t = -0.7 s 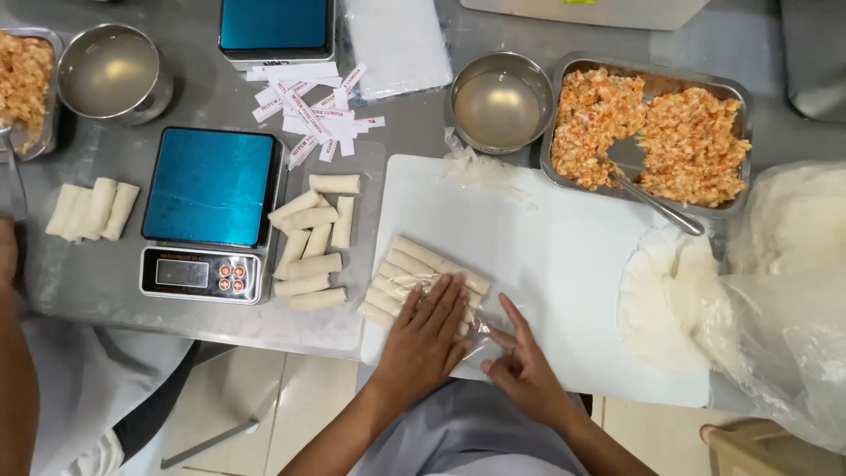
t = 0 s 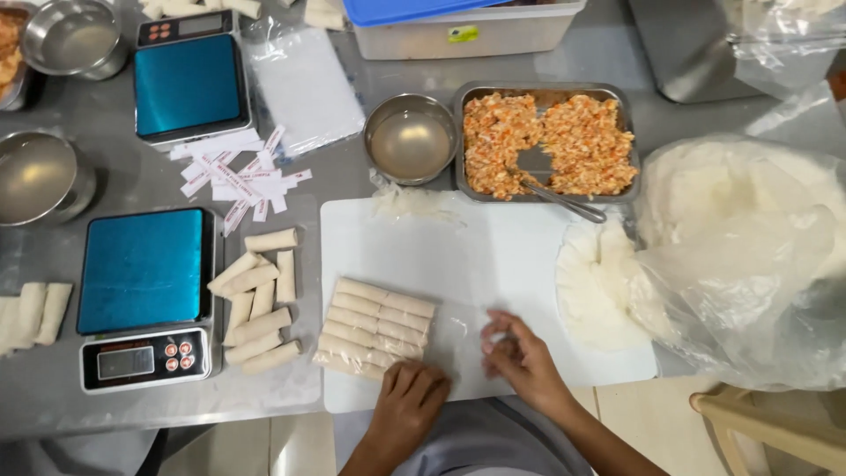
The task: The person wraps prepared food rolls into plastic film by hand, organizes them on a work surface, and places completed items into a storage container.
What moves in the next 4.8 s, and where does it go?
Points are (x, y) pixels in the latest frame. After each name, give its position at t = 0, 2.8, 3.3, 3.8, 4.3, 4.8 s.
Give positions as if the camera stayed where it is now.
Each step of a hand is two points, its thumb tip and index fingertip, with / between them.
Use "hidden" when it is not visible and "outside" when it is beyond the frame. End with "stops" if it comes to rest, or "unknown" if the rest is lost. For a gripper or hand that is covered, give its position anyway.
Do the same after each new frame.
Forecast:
full clear bag of spring rolls: (377, 331) outside hidden hidden hidden hidden
half-filled clear bag of spring rolls: hidden (741, 56) (723, 104) (481, 285) (453, 298) (398, 355)
left hand: (443, 386)/(446, 383) (462, 384)/(467, 378) (476, 359)/(472, 323) (461, 323)/(464, 276) (380, 334)/(438, 287) (293, 342)/(376, 299)
right hand: (484, 349)/(484, 315) (757, 75)/(779, 37) (777, 42)/(741, 59) (520, 193)/(489, 203) (479, 218)/(460, 210) (454, 455)/(431, 458)

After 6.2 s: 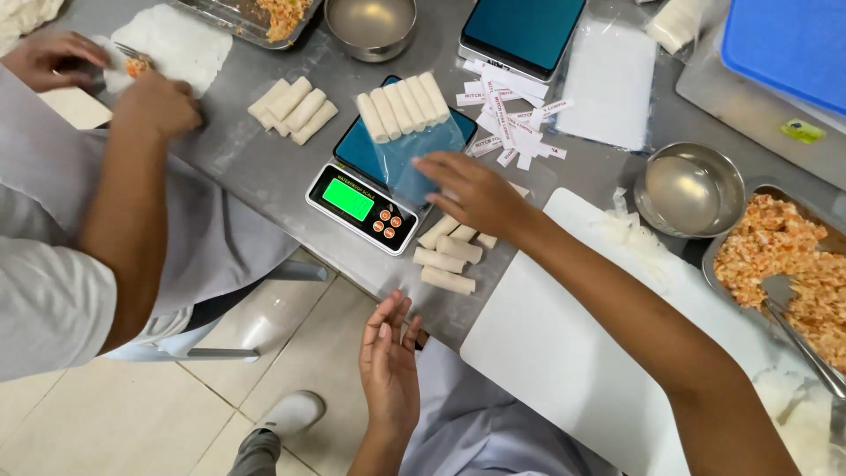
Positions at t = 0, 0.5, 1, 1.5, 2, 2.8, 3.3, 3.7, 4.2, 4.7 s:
spring roll: (460, 250) (452, 248) (497, 236) (438, 283) (410, 293) (419, 312) (416, 311) (418, 309) (416, 311) (431, 285)
spring roll: (439, 262) (439, 262) (453, 274) (433, 293) (430, 324) (437, 311) (435, 311) (438, 309) (437, 311) (449, 272)
spring roll: (508, 187) (508, 187) (508, 187) (508, 187) (507, 190) (434, 298) (430, 297) (431, 295) (429, 296) hidden
spring roll: (488, 239) (488, 239) (488, 239) (488, 239) (488, 239) (488, 239) (488, 239) (488, 239) (492, 233) (460, 296)
spring roll: (468, 191) (468, 191) (468, 191) (468, 191) (468, 191) (468, 191) (491, 172) (502, 170) (515, 155) (515, 155)
spring roll: (476, 206) (476, 206) (476, 206) (476, 206) (476, 206) (476, 206) (495, 182) (507, 191) (512, 185) (512, 185)
left hand: (385, 327)/(391, 302) (402, 318)/(403, 299) (456, 304)/(451, 263) (447, 294)/(437, 258) (420, 275)/(429, 287) (429, 281)/(430, 270) (422, 279)/(426, 271) (424, 278)/(427, 270) (422, 279)/(426, 270) (447, 273)/(442, 251)
right hand: (429, 194)/(420, 163) (449, 256)/(455, 235) (501, 235)/(499, 211) (466, 280)/(453, 253) (503, 198)/(505, 178) (496, 221)/(501, 191) (496, 194)/(494, 168) (502, 203)/(507, 188) (514, 235)/(507, 224) (458, 314)/(465, 292)

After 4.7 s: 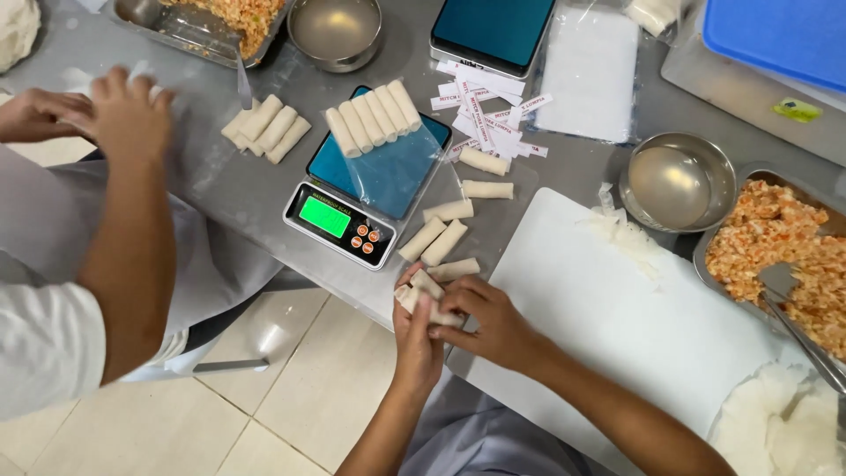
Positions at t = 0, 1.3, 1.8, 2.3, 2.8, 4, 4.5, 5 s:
spring roll: (407, 300) (376, 154) stops
spring roll: (427, 284) (393, 164) stops
spring roll: (436, 311) (410, 183) (410, 183) (405, 196) (368, 141) (376, 133) stops
spring roll: (443, 243) (447, 237) (455, 249) (454, 248) (454, 248) (427, 309) (376, 191) (366, 122)
left hand: (420, 289)/(419, 263) (460, 286)/(454, 262) (458, 295)/(453, 278) (453, 293)/(446, 278) (453, 294)/(450, 281) (406, 287)/(450, 295) (386, 203)/(374, 181) (372, 137)/(354, 126)
right hand: (435, 328)/(441, 306) (469, 240)/(458, 230) (467, 250)/(463, 241) (423, 191)/(413, 185) (386, 154)/(374, 140) (483, 222)/(471, 221) (477, 243)/(472, 217) (494, 174)/(492, 159)

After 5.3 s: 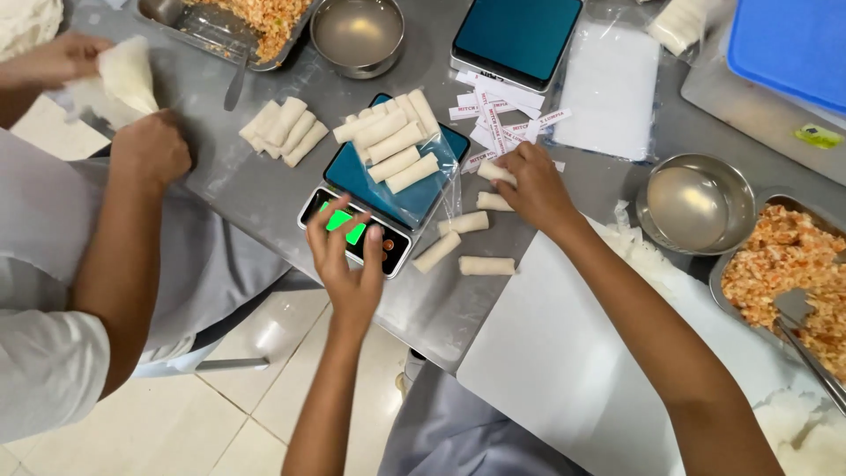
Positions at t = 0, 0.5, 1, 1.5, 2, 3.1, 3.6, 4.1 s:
spring roll: (496, 172) (565, 172) (570, 138) (579, 172) (588, 180) (423, 155) stops
white paper label with red text: hidden (549, 162) (543, 144) (559, 184) hidden hidden hidden hidden
white paper label with red text: hidden hidden (507, 183) hidden hidden hidden (498, 181) (524, 164)
left hand: (377, 229)/(372, 218) (432, 330)/(436, 325) (446, 317)/(450, 311) (540, 186)/(546, 180) (537, 176)/(532, 143) (445, 325)/(450, 313) (475, 286)/(473, 269) (475, 286)/(473, 274)
right hand: (497, 185)/(497, 166) (572, 139)/(562, 138) (559, 112)/(560, 112) (581, 148)/(570, 135) (599, 156)/(582, 147) (438, 159)/(430, 157) (501, 200)/(500, 179) (518, 161)/(508, 148)

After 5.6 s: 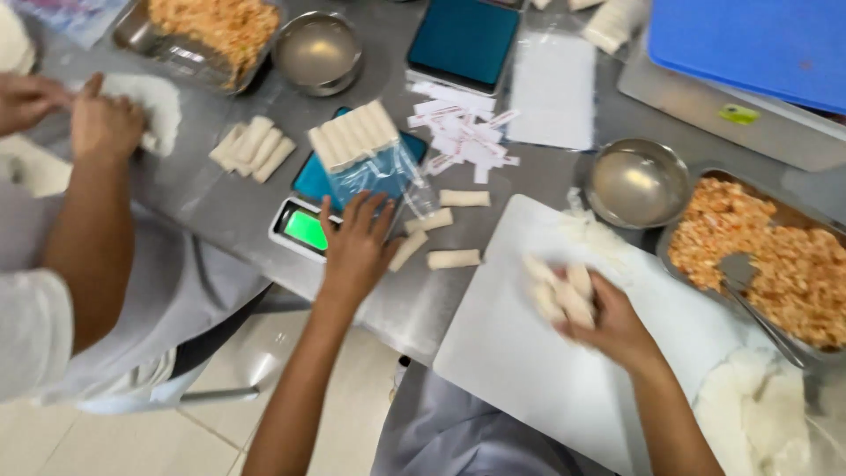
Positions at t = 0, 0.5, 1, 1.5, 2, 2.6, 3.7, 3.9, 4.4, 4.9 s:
half-filled clear bag of spring rolls: (360, 148) (357, 145) (478, 277) (527, 290) stops
spring roll: (546, 301) (629, 379) (637, 391) (637, 391) (637, 391) (637, 391) (637, 391) (629, 386) stops
spring roll: hidden (670, 352) (706, 338) (706, 338) (679, 347) (650, 362) (736, 374) (771, 366) stops
spring roll: (574, 304) (650, 398) (651, 400) (611, 370) (586, 361) (604, 368) (564, 357) (562, 358) (595, 385) (594, 388)
spring roll: (579, 282) (658, 380) (659, 370) hidden hidden hidden (722, 359) stops
spring roll: (539, 271) (646, 336) (655, 344) stops
left hand: (399, 240)/(393, 208) (393, 209)/(397, 202) (489, 196)/(504, 192) (606, 373)/(611, 340) (586, 356)/(584, 334) (602, 366)/(600, 341) (563, 349)/(560, 330) (560, 350)/(557, 329) (593, 381)/(592, 358) (594, 387)/(592, 361)
right hand: (553, 329)/(561, 275) (635, 402)/(693, 374) (667, 395)/(671, 371) (620, 398)/(631, 380) (672, 364)/(682, 341) (648, 386)/(655, 356) (705, 386)/(725, 377) (639, 399)/(648, 379) (626, 399)/(631, 371) (623, 399)/(627, 374)

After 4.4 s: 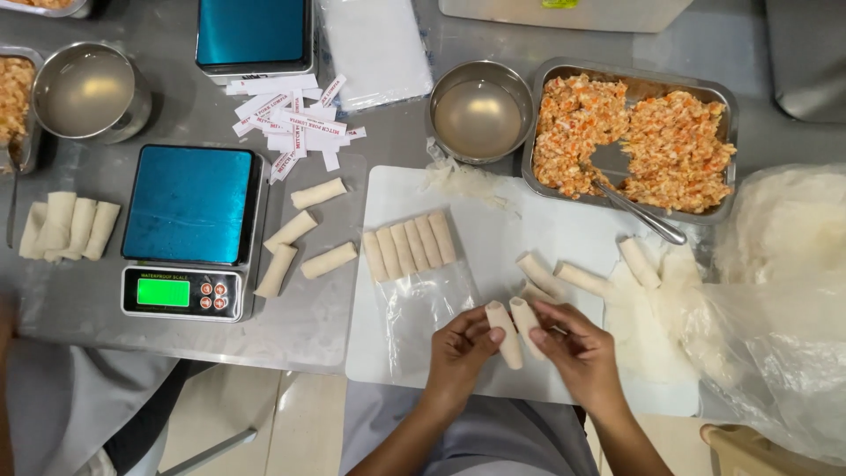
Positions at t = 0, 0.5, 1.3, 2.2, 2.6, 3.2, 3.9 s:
spring roll: (527, 327) (527, 330) (487, 349) (479, 339) (501, 342) (488, 344) (483, 347)
spring roll: (638, 262) (638, 262) (638, 262) (650, 259) (526, 325) (501, 329) (493, 334)
spring roll: (504, 333) (505, 335) (469, 351) (462, 347) (483, 350) (473, 351) (468, 353)
left hand: (498, 331)/(497, 306) (502, 336)/(499, 308) (490, 318)/(497, 310) (481, 311)/(484, 300) (502, 314)/(509, 299) (497, 319)/(501, 297) (496, 325)/(493, 299)
right hand: (537, 335)/(535, 305) (533, 337)/(532, 309) (496, 377)/(494, 329) (645, 272)/(660, 260) (523, 344)/(535, 314) (509, 350)/(508, 320) (509, 352)/(502, 326)

